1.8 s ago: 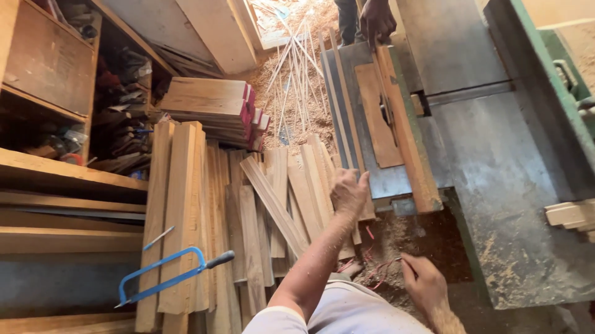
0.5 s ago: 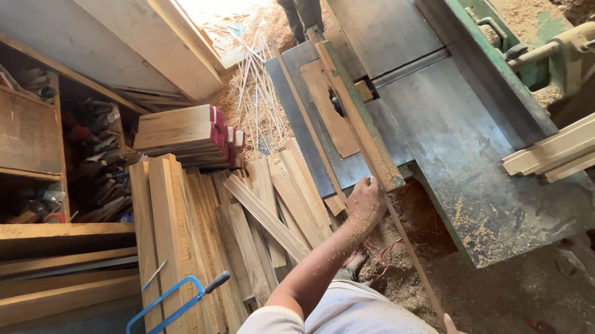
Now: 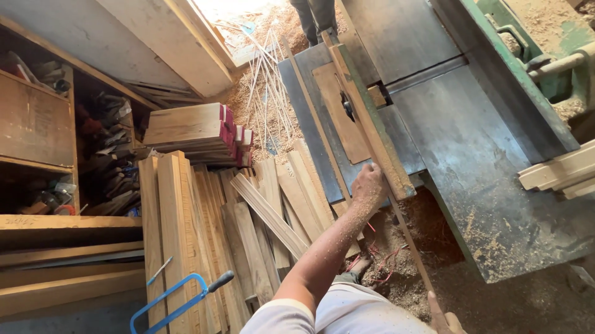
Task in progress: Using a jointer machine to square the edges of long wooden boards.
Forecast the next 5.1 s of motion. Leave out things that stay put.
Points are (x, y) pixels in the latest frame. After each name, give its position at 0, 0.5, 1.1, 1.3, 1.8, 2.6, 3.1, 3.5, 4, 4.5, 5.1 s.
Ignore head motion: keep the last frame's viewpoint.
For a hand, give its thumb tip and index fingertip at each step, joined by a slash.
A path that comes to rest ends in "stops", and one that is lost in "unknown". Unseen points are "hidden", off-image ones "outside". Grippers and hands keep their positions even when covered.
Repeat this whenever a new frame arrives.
thin wooden strip: (390, 195) (382, 176) (369, 149) (367, 145) (368, 149) (361, 138) (360, 134) (358, 132) (353, 122) (350, 120) (347, 111)
left hand: (383, 176)/(374, 166) (376, 160)/(375, 162) (373, 157)/(373, 162) (372, 156)/(372, 161) (370, 156)/(369, 159) (367, 156)/(367, 159) (367, 152)/(368, 157) (367, 150)/(368, 154) stops

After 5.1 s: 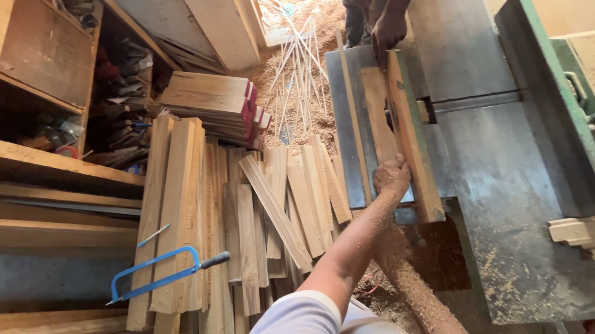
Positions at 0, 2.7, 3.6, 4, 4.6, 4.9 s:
thin wooden strip: (354, 119) (409, 188) (404, 159) (402, 148) (400, 151) (396, 139)
left hand: (405, 159)/(401, 162) (407, 173)/(404, 169) (406, 169)/(402, 166) (404, 167)/(400, 167) (401, 160)/(399, 162) (400, 158)/(399, 158)

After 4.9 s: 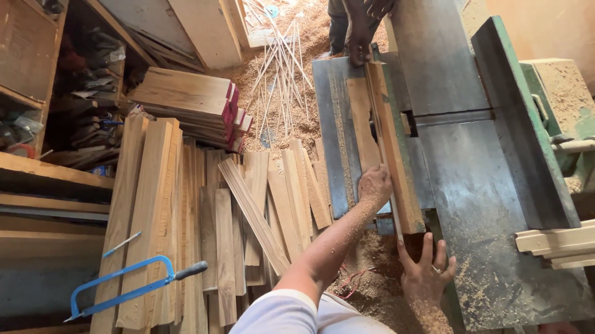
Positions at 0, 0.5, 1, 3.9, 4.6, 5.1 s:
thin wooden strip: (384, 153) (380, 141) (386, 124) (335, 150) stops
long pale wooden board: hidden hidden hidden (393, 241) (392, 209) (389, 195)
left hand: (387, 171)/(385, 171) (387, 171)/(386, 173) (392, 168)/(386, 170) (391, 198)/(381, 186) (392, 196)/(384, 185) (390, 194)/(381, 184)
right hand: (411, 264)/(404, 243) (407, 238)/(399, 222) (440, 233)/(447, 228) outside/(402, 331) (396, 303)/(407, 278) (394, 282)/(401, 259)

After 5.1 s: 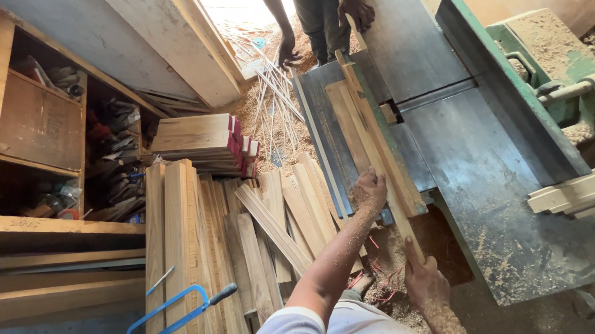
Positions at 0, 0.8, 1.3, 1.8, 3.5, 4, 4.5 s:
thin wooden strip: (319, 144) (319, 144) (319, 144) (319, 144) (319, 144) (319, 144) (316, 163)
long pale wooden board: (382, 176) (381, 179) (375, 165) (373, 161) (346, 95) (336, 71) (316, 34)
left hand: (382, 175)/(373, 168) (379, 169)/(371, 162) (377, 170)/(370, 161) (387, 194)/(382, 194) (356, 126)/(358, 132) (350, 110)/(349, 110) (322, 144)/(309, 146)
right hand: (406, 259)/(408, 235) (416, 281)/(415, 258) (417, 272)/(410, 243) (413, 251)/(403, 228) unknown

